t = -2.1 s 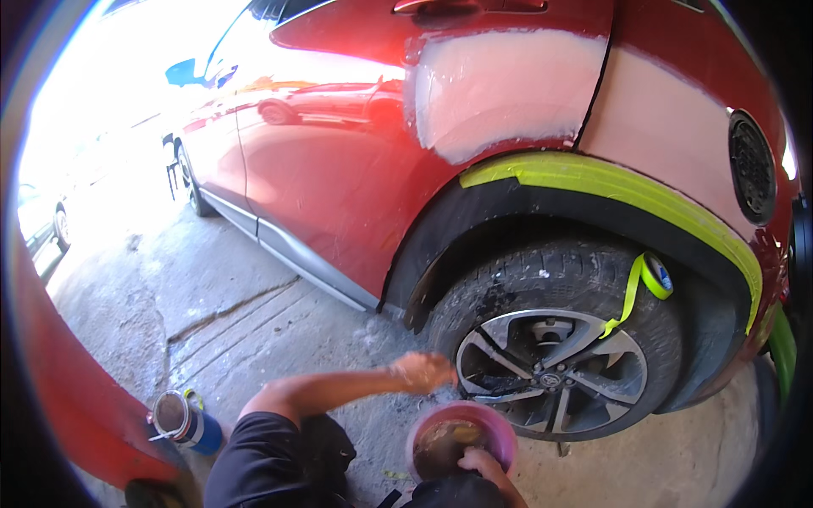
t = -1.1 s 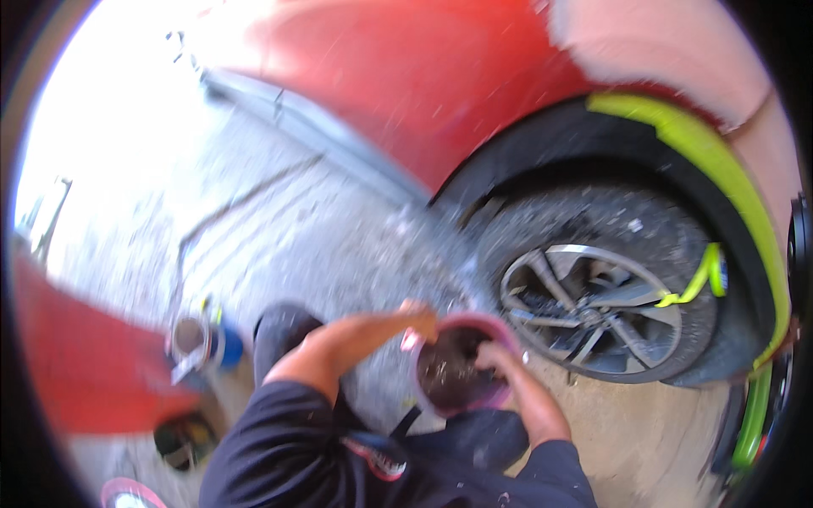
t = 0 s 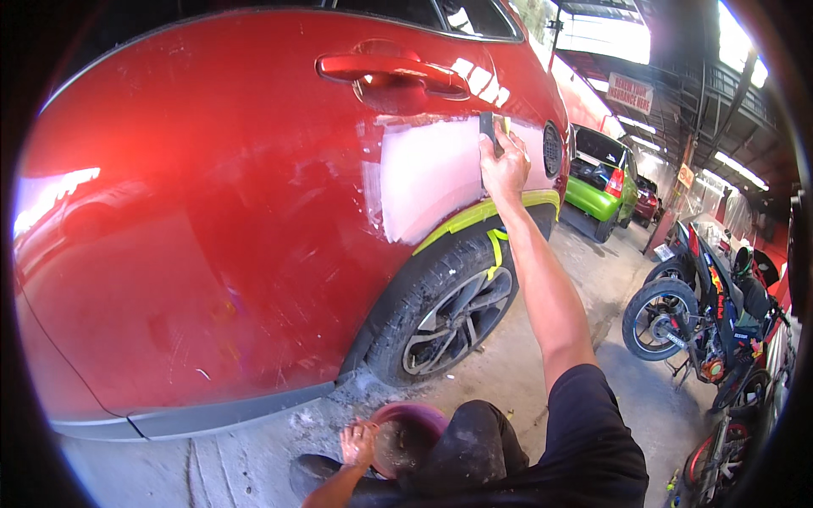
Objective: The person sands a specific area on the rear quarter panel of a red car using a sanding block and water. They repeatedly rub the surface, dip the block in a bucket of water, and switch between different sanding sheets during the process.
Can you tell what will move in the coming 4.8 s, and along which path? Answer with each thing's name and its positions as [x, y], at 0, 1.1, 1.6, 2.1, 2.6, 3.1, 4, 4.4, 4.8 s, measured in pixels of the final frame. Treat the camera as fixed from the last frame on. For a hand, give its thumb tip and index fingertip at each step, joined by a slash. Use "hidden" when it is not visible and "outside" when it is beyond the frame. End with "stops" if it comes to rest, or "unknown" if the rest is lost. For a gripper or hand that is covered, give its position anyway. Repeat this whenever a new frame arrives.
dark sanding block wrapped in sandpaper: [493, 133] [469, 158] [428, 183] [500, 157] [498, 151] [424, 165] [488, 122] [416, 150] [448, 130]
left hand: [370, 435]/[365, 426] [390, 431]/[389, 426] stops
right hand: [483, 140]/[496, 129] [454, 168]/[478, 144] [417, 203]/[431, 173] [485, 162]/[505, 153] [486, 157]/[503, 147] [436, 162]/[449, 135] [477, 130]/[490, 113] [437, 143]/[447, 119] [437, 141]/[448, 116]

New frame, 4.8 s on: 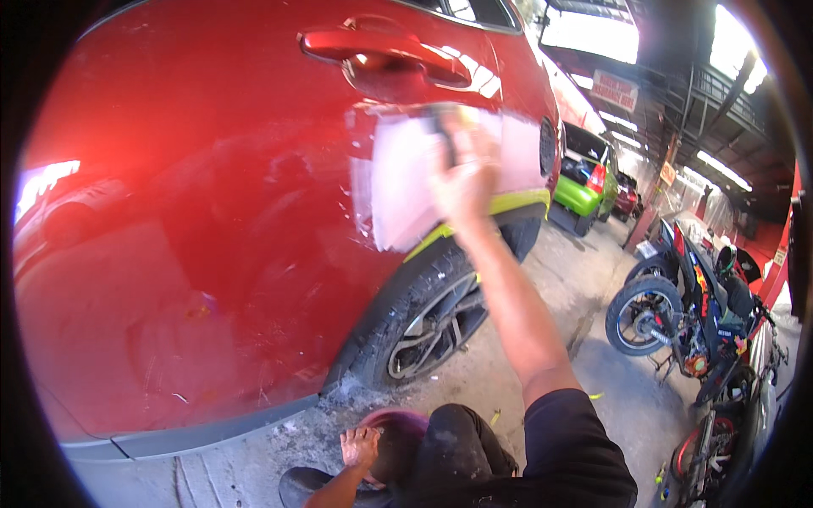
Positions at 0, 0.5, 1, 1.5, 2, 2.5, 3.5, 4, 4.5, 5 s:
dark sanding block wrapped in sandpaper: [448, 130] [503, 139] [415, 204] [513, 159] [404, 222] [463, 156] [450, 170] [407, 217] [471, 142] [462, 164]
right hand: [436, 141]/[449, 114] [481, 154]/[497, 137] [405, 221]/[421, 198] [496, 170]/[509, 162] [383, 243]/[404, 215] [445, 165]/[467, 150] [430, 182]/[452, 167] [391, 220]/[412, 198] [454, 153]/[470, 132] [448, 175]/[472, 156]

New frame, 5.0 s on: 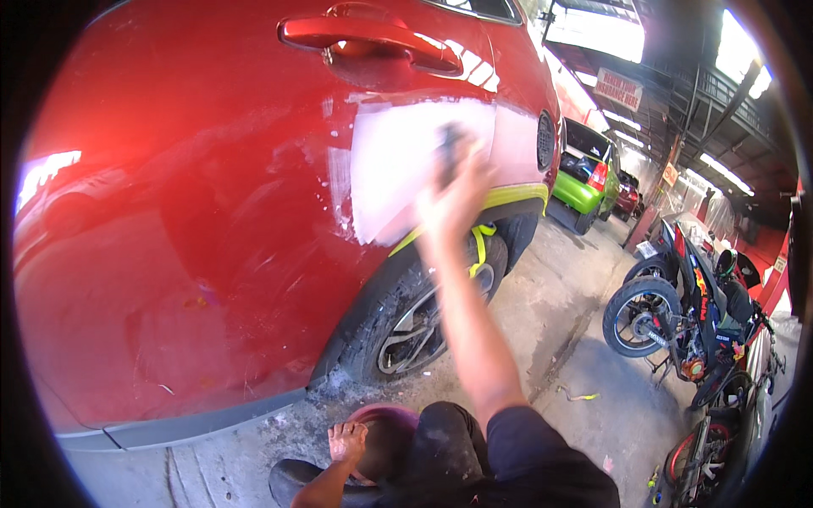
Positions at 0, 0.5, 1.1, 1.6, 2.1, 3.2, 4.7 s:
dark sanding block wrapped in sandpaper: [452, 149] [487, 146] [436, 142] [506, 120] [500, 130] [371, 417] [353, 413]
left hand: [365, 434]/[364, 429] [368, 433]/[365, 430] [364, 434]/[361, 430] [376, 432]/[373, 428] [372, 431]/[365, 427] [373, 401]/[364, 399] [346, 401]/[339, 402]
right hand: [438, 160]/[464, 141] [473, 149]/[492, 134] [424, 162]/[437, 132] [494, 129]/[512, 113] [498, 133]/[508, 126] [376, 402]/[363, 404] [380, 423]/[371, 416]

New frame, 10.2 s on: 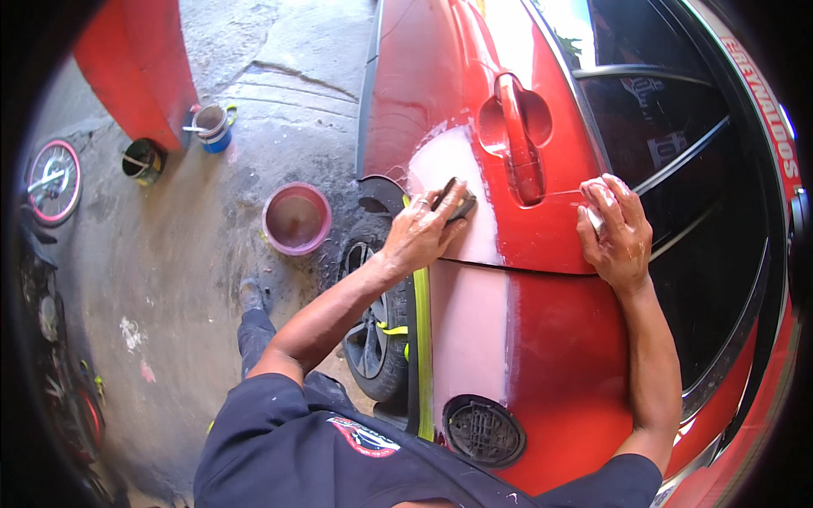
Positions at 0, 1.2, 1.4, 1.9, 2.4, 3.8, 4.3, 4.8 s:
dark sanding block wrapped in sandpaper: [455, 203] [434, 149] [463, 253] [457, 148] [474, 221] [483, 235] [456, 168] [424, 137]
left hand: [459, 223]/[456, 175] [442, 174]/[449, 152] [453, 248]/[469, 226] [462, 189]/[475, 162] [467, 226]/[477, 197] [474, 242]/[489, 210] [452, 188]/[461, 158] [433, 160]/[431, 136]

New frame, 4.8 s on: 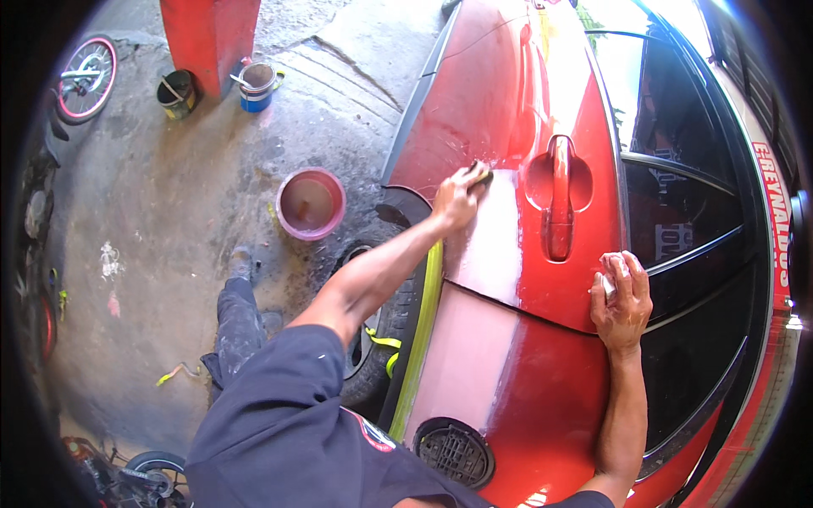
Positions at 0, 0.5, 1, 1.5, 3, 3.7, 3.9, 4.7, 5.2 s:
dark sanding block wrapped in sandpaper: [478, 178] [476, 288] [453, 189] [460, 231] [480, 292] [484, 290] [508, 189] [504, 210] [498, 278]
small wet whitish rag: [607, 283] [606, 302] [610, 286] [605, 295] [601, 291] [596, 289] [595, 274] [593, 281] [594, 285]
left hand: [478, 201]/[483, 179] [475, 285]/[487, 261] [464, 205]/[457, 188] [465, 238]/[460, 219] [471, 284]/[493, 269] [479, 283]/[500, 264] [497, 218]/[514, 194] [493, 233]/[514, 212] [484, 269]/[511, 257]

